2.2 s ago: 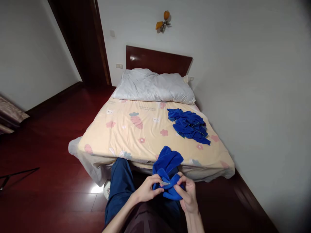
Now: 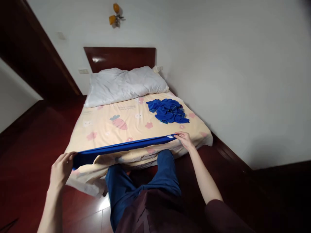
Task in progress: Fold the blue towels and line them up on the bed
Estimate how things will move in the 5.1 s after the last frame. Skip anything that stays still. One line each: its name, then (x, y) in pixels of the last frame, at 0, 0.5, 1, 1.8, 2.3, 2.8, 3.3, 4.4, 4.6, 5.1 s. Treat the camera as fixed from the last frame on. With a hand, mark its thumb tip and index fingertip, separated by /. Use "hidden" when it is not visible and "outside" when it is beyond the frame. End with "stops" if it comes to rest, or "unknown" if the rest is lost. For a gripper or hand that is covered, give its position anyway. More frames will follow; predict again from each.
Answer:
blue towel with white tag: (124, 147) (121, 153) (126, 142) (124, 142) (124, 140) stops
left hand: (73, 155)/(76, 153) (76, 147)/(79, 146) (91, 133)/(93, 131) (120, 135)/(118, 131) (107, 134)/(103, 131) (99, 134)/(94, 132) (121, 137)/(120, 131) (97, 151)/(91, 149) (98, 151)/(91, 148) (120, 135)/(118, 130)
right hand: (174, 136)/(175, 134) (161, 128)/(163, 127) unknown

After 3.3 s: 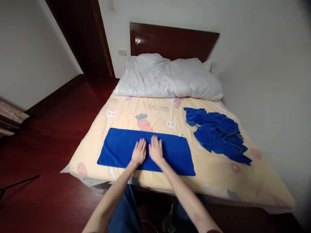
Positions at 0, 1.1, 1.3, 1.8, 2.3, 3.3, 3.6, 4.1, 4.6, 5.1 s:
left hand: (144, 149)/(144, 140) (111, 158)/(106, 151) (112, 158)/(107, 151) (143, 145)/(142, 137) (141, 142)/(137, 135) (117, 145)/(113, 139) (107, 162)/(102, 155) (154, 219)/(153, 211) (152, 182)/(151, 179) (152, 172)/(151, 179)
right hand: (152, 145)/(154, 138) (190, 161)/(194, 155) (193, 162)/(196, 156) (159, 143)/(161, 136) (155, 141)/(156, 135) (187, 155)/(189, 149) (199, 176)/(201, 169) (198, 206)/(196, 195) (201, 208)/(197, 198) (183, 172)/(178, 168)

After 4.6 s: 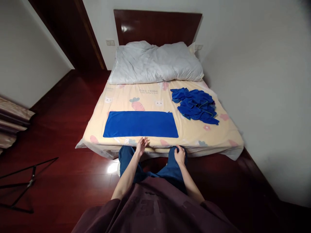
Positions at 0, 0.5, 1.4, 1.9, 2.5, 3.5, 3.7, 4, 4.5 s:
blue towel with white tag: (141, 124) (141, 124) (142, 122) (142, 122) (141, 119) (139, 109) (139, 112) (139, 111) (139, 114)
left hand: (144, 137)/(144, 137) (144, 133)/(143, 137) (144, 132)/(144, 137) (143, 133)/(144, 136) (134, 129)/(134, 131) (106, 85)/(105, 86) (108, 85)/(107, 87) (109, 82)/(109, 87) (108, 88)/(104, 86)
right hand: (177, 148)/(175, 145) (165, 129)/(162, 128) (142, 110)/(142, 111) (142, 107)/(141, 107) (148, 100)/(147, 99) (171, 88)/(174, 86) (171, 91)/(174, 87) (173, 91)/(177, 89) (173, 96)/(177, 93)

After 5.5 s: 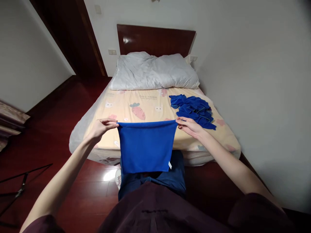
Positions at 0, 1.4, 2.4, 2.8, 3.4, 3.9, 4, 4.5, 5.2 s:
blue towel with white tag: (146, 147) (142, 130) stops
left hand: (120, 125)/(117, 121) (127, 144)/(125, 142) (130, 116)/(130, 116) (128, 115)/(128, 115) (129, 126)/(128, 124) (128, 128)/(128, 125) (128, 128)/(128, 125) (135, 123)/(135, 119) (140, 124)/(138, 119)
right hand: (176, 121)/(177, 119) (159, 141)/(160, 140) (158, 141)/(160, 141) (158, 141)/(160, 141) (159, 140)/(160, 141) (159, 140)/(161, 141) (159, 140)/(160, 140) (152, 124)/(151, 123) (143, 125)/(143, 119)

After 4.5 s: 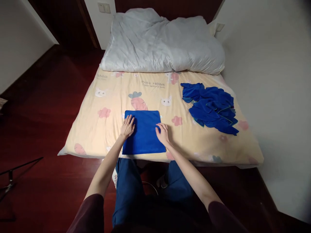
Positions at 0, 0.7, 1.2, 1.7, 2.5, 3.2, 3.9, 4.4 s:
blue towel with white tag: (143, 132) (143, 131) (144, 134) stops
left hand: (134, 124)/(134, 118) (140, 125)/(138, 118) (124, 161)/(123, 151) (126, 155)/(124, 156) (124, 163)/(126, 156) (123, 157)/(127, 153) (123, 150)/(122, 152) (123, 148)/(122, 149)
right hand: (157, 128)/(155, 126) (145, 127)/(145, 118) (167, 150)/(166, 145) (162, 151)/(166, 155) (164, 161)/(162, 156) (164, 154)/(159, 149) (164, 151)/(166, 155) (164, 148)/(165, 154)

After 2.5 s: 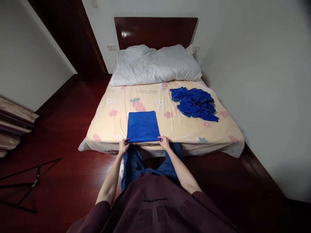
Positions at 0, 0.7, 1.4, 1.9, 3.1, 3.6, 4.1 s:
left hand: (129, 143)/(130, 139) (128, 139)/(131, 137) (128, 135)/(127, 138) (128, 134)/(127, 136) (129, 137)/(132, 132) (129, 139)/(133, 136) (127, 142)/(132, 137)
right hand: (159, 141)/(157, 138) (158, 136)/(155, 134) (157, 132)/(160, 137) (158, 133)/(160, 137) (155, 137)/(153, 131) (159, 138)/(153, 134) (161, 140)/(156, 135)

